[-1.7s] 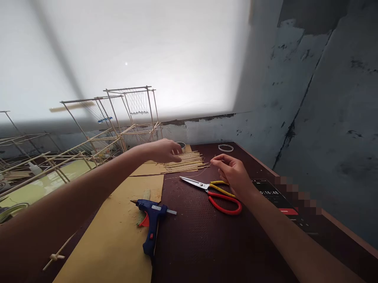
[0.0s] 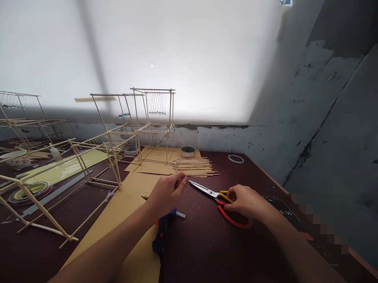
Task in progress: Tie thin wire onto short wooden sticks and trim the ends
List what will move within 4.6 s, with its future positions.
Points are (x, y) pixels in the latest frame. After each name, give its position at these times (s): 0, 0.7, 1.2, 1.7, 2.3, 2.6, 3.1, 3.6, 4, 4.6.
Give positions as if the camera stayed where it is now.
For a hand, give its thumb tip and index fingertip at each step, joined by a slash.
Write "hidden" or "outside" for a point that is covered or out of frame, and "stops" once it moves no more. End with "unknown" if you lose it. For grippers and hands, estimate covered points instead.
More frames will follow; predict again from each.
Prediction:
scissors with red and yellow handles: (218, 197) (215, 183) (212, 179) (213, 195) (210, 198) stops
length of thin wire: hidden (190, 176) (191, 176) (195, 181) (200, 187) (199, 185) (197, 184) (196, 184) (198, 189) (199, 195)
left hand: (187, 178)/(184, 187) (185, 177)/(184, 185) (184, 175)/(186, 182) (183, 172)/(189, 176) (196, 186)/(196, 181) (197, 186)/(195, 187) (196, 187)/(197, 189) (196, 188)/(196, 190) (199, 193)/(198, 193) (201, 194)/(201, 200)
right hand: (227, 207)/(229, 201) (213, 189)/(224, 197) (210, 184)/(216, 189) (218, 202)/(218, 195) (215, 188)/(215, 192) (212, 191)/(214, 197) (201, 190)/(197, 192) (202, 190)/(196, 190) (202, 188)/(200, 179) (199, 191)/(199, 182)

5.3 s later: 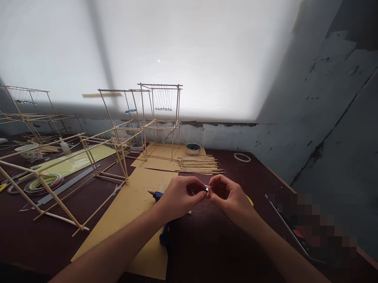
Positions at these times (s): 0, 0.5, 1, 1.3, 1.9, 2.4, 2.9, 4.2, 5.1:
length of thin wire: (207, 201) (204, 214) (202, 215) (202, 215) (201, 214) (201, 214) (201, 215) (194, 172) (192, 165)
left hand: (207, 193)/(210, 193) (208, 196)/(210, 197) (206, 195)/(208, 197) (206, 192)/(208, 196) (206, 193)/(209, 195) (207, 193)/(208, 196) (208, 193)/(209, 196) (171, 159)/(172, 161) (155, 151)/(155, 153)
right hand: (208, 191)/(210, 187) (206, 193)/(209, 190) (206, 193)/(210, 191) (205, 192)/(209, 191) (205, 192)/(209, 191) (205, 193)/(209, 191) (205, 194)/(208, 192) (217, 177)/(215, 188) (224, 171)/(224, 178)

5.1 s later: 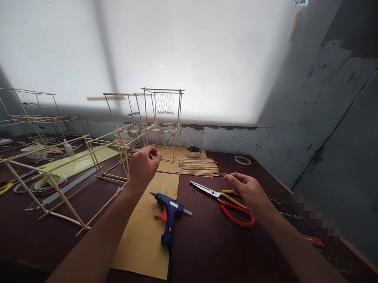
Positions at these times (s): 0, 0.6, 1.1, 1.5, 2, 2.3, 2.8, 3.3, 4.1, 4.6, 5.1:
length of thin wire: (193, 167) (197, 166) (217, 164) (232, 162) (216, 178) (214, 195) (202, 215) (193, 231) (189, 232) (186, 233) (189, 231)
left hand: (157, 153)/(158, 155) (160, 153)/(160, 156) (167, 152)/(166, 155) (178, 169)/(177, 172) (239, 150)/(249, 171) (237, 153)/(244, 166) (230, 170)/(239, 181) (229, 184)/(222, 194) (215, 190)/(201, 191) (217, 191)/(205, 195) (209, 176)/(200, 186)
right hand: (225, 173)/(225, 180) (232, 171)/(233, 176) (242, 169)/(243, 172) (262, 158)/(262, 161) (234, 159)/(232, 165) (235, 154)/(233, 161) (230, 167)/(228, 175) (226, 179)/(227, 186) (218, 186)/(221, 197) (218, 188)/(225, 198) (228, 202)/(229, 196)

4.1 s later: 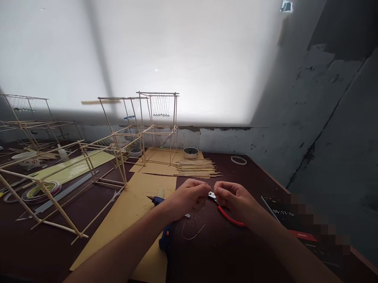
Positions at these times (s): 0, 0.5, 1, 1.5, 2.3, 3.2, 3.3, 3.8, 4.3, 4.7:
scissors with red and yellow handles: (217, 198) (217, 198) (218, 198) (218, 200) (224, 187) (222, 190) (222, 190) (221, 191) stops
length of thin wire: (185, 235) (183, 236) (186, 234) (185, 230) (182, 211) (190, 209) (190, 210) (190, 213) (190, 217) (189, 218)
left hand: (211, 192)/(197, 193) (213, 192)/(201, 197) (205, 178)/(196, 188) (201, 178)/(193, 188) (182, 164)/(178, 173) (200, 179)/(192, 188) (201, 180)/(193, 189) (202, 182)/(194, 191) (203, 184)/(196, 192) (204, 186)/(197, 194)
right hand: (213, 187)/(217, 198) (214, 189)/(221, 199) (224, 203)/(225, 197) (233, 213)/(234, 209) (234, 179)/(225, 204) (240, 177)/(221, 213) (240, 178)/(221, 214) (243, 178)/(223, 217) (237, 178)/(220, 216) (236, 179)/(221, 217)

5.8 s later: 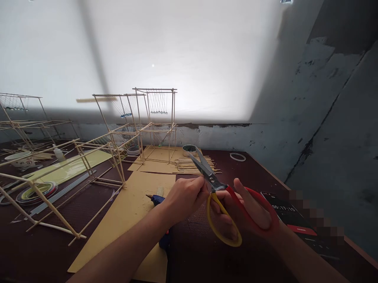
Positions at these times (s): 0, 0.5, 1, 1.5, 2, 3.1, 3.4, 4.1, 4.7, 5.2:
scissors with red and yellow handles: (220, 189) (226, 179) (226, 194) (230, 198) stops
length of thin wire: (191, 212) (193, 209) (193, 208) (211, 189) hidden hidden hidden (211, 191) (211, 204) (205, 212)
left hand: (206, 186)/(198, 196) (200, 177)/(194, 190) (194, 168)/(192, 183) (212, 194)/(210, 206) (213, 199)/(215, 207) (212, 199)/(213, 207) (213, 199)/(216, 207) (212, 193)/(208, 207) (214, 187)/(212, 206) (213, 186)/(213, 205)
right hand: (236, 175)/(221, 213) (219, 185)/(232, 191) (228, 198)/(231, 194) (213, 189)/(210, 194) (211, 191)/(210, 197) (210, 190)/(212, 200) (210, 190)/(212, 200) (213, 186)/(214, 197) (213, 189)/(212, 195) (213, 188)/(211, 194)

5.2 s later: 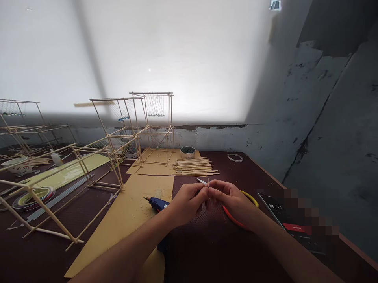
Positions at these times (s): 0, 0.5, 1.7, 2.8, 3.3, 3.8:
length of thin wire: (201, 212) (193, 207) (174, 171) hidden (138, 202) (203, 213)
left hand: (209, 186)/(210, 205) (197, 171)/(194, 184) (196, 156)/(193, 162) (178, 178)/(166, 195) (146, 145)/(139, 154) (294, 176)/(271, 195)
right hand: (209, 189)/(207, 195) (225, 171)/(228, 178) (228, 170)/(228, 172) unknown

